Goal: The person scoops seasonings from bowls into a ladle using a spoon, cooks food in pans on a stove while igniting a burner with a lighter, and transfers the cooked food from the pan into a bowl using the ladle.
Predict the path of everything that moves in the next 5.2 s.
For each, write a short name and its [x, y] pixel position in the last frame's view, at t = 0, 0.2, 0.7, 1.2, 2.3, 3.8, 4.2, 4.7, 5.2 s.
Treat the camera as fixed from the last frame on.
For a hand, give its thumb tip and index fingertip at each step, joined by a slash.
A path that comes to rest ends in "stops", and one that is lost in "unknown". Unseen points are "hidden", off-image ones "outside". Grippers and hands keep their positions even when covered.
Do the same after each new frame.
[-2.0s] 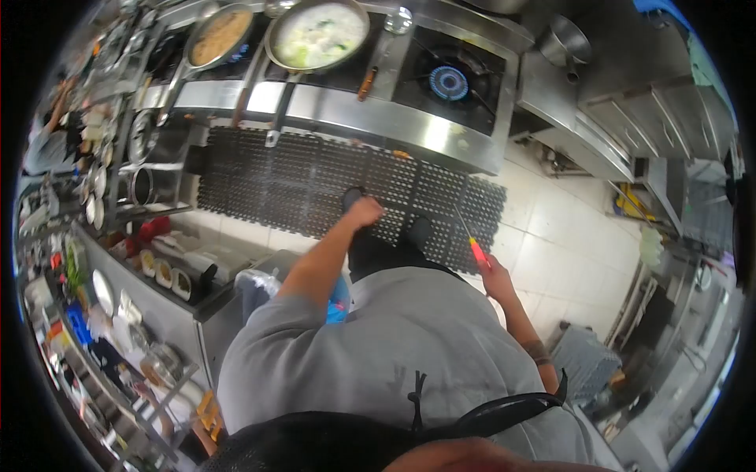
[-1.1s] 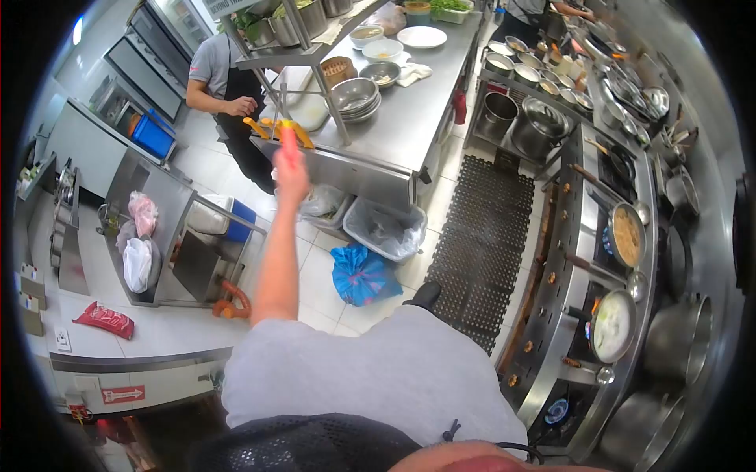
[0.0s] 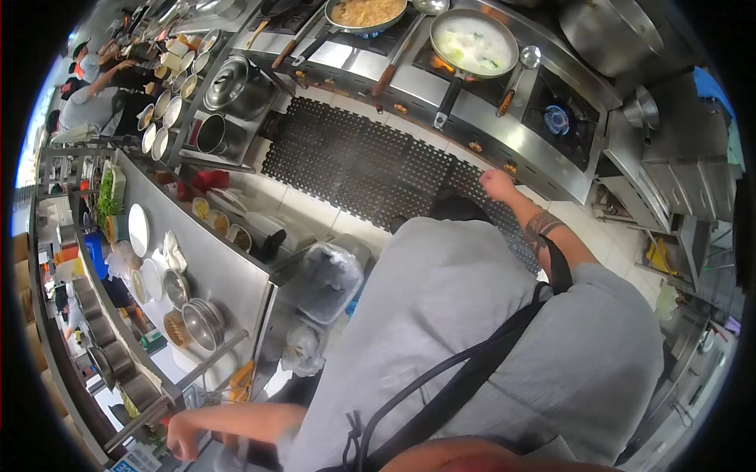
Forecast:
long steel ladle with wooden handle: [402, 50] [402, 50] [405, 40] [402, 23] [507, 80] [514, 83] [532, 85] [522, 99] [506, 77]
left hand: [162, 434]/[170, 443] [192, 277]/[180, 280] [382, 98]/[371, 95] [385, 82]/[379, 85] [457, 111]/[456, 116] [456, 110]/[455, 114] [457, 110]/[456, 114] [431, 108]/[433, 121] [398, 116]/[396, 117]
right hand: [481, 178]/[482, 181] [476, 191]/[477, 192] [493, 192]/[493, 197] [452, 171]/[452, 177] [541, 141]/[542, 120] [541, 117]/[533, 116] [556, 135]/[556, 120] [556, 154]/[557, 133] [523, 124]/[530, 107]

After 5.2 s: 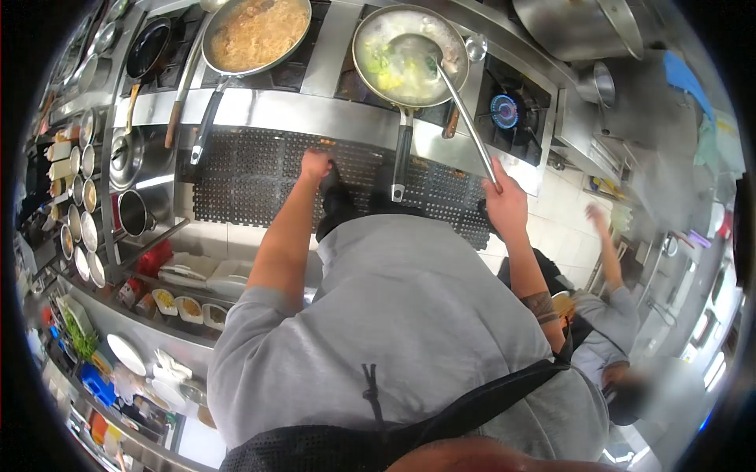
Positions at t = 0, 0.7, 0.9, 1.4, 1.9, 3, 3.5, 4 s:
long steel ladle with wooden handle: [463, 113] [486, 123] [487, 122] [478, 117] [480, 124] [499, 92] stops
right hand: [488, 183]/[495, 158] [476, 210]/[493, 192] [476, 206]/[493, 187] [472, 202]/[490, 181] [471, 205]/[485, 187] [528, 156]/[531, 146] unknown

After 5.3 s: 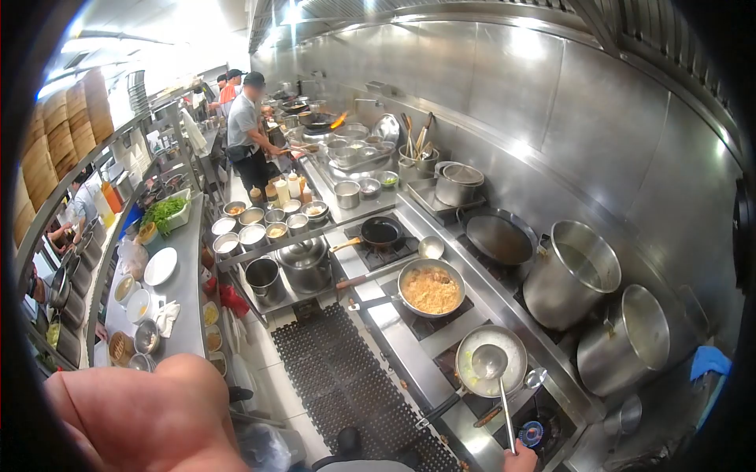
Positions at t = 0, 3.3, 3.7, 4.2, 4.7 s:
long steel ladle with wooden handle: [504, 404] [559, 396] [519, 401] [526, 388] [505, 403]
right hand: [512, 451]/[513, 443] outside/[593, 469] [515, 449]/[522, 454] [524, 427]/[528, 427] [505, 431]/[505, 434]

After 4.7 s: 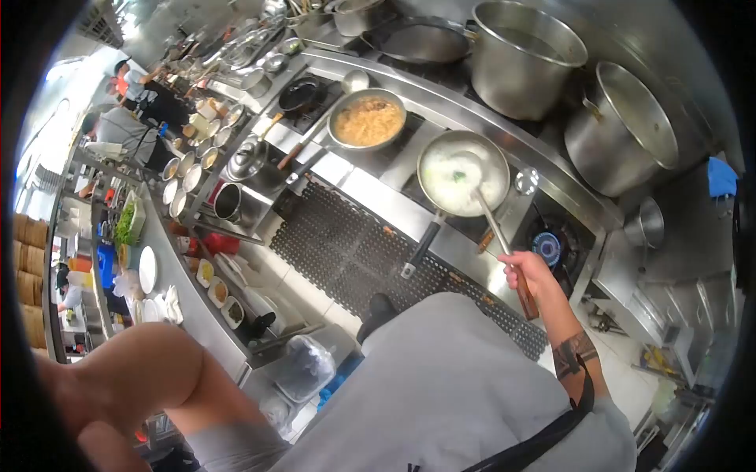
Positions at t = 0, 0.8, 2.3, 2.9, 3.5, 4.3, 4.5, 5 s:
long steel ladle with wooden handle: [491, 221] [517, 200] [191, 298] [139, 273] [108, 275] [134, 283] [128, 285] [133, 280]
frying pan with black handle (vegetable soup pan): [463, 173] [460, 176] [208, 278] [167, 301] [159, 323] [172, 346] [171, 347] [164, 337]
right hand: [503, 256]/[505, 260] [531, 260]/[539, 248] [196, 289]/[203, 299] [135, 251]/[142, 258] [101, 249]/[106, 256] [138, 259]/[137, 260] [133, 254]/[130, 261] [131, 258]/[134, 258]

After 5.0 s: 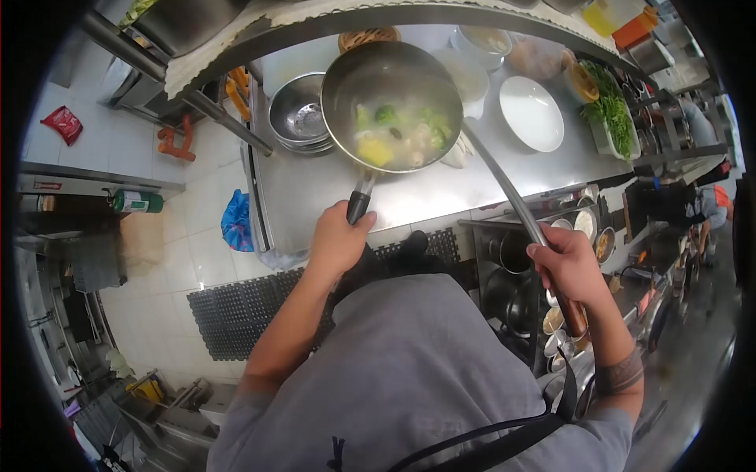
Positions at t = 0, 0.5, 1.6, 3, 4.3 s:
long steel ladle with wooden handle: [506, 186] [492, 203] [550, 104] [503, 134] [545, 121]
frying pan with black handle (vegetable soup pan): [391, 107] [395, 103] [371, 92] [380, 90] [379, 80]
left hand: [372, 216]/[360, 223] [388, 212]/[374, 223] [395, 188]/[392, 200] [374, 197]/[361, 204] [390, 178]/[384, 196]
right hand: [533, 249]/[529, 241] [535, 231]/[517, 241] [589, 121]/[578, 129] [543, 185]/[541, 164] [602, 153]/[572, 158]

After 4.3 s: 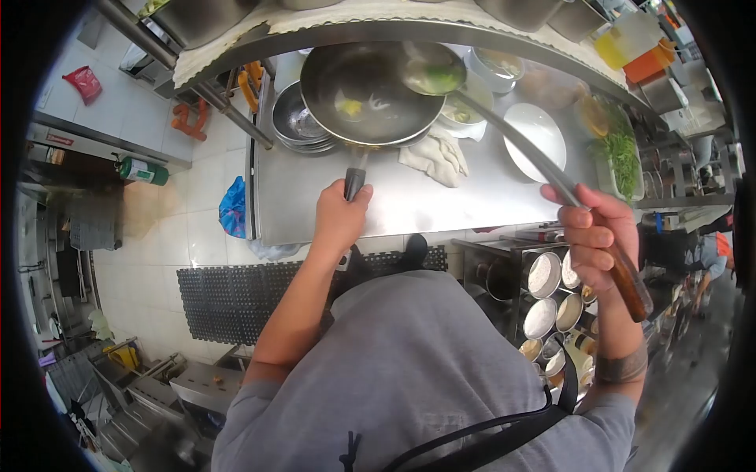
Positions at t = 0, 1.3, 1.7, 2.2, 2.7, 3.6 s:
long steel ladle with wooden handle: [526, 147] [479, 184] [488, 197] [526, 131] [497, 194] [272, 464]
frying pan with black handle (vegetable soup pan): [373, 91] [374, 100] [384, 104] [361, 119] [385, 129] outside
left hand: [370, 188]/[363, 204] [356, 206]/[343, 208] [368, 212]/[355, 222] [351, 234]/[343, 242] [315, 222]/[302, 226] [277, 427]/[275, 424]
right hand: [585, 188]/[549, 189] [508, 246]/[503, 247] [542, 228]/[507, 234] [554, 169]/[541, 173] [459, 278]/[477, 266] [232, 433]/[235, 432]

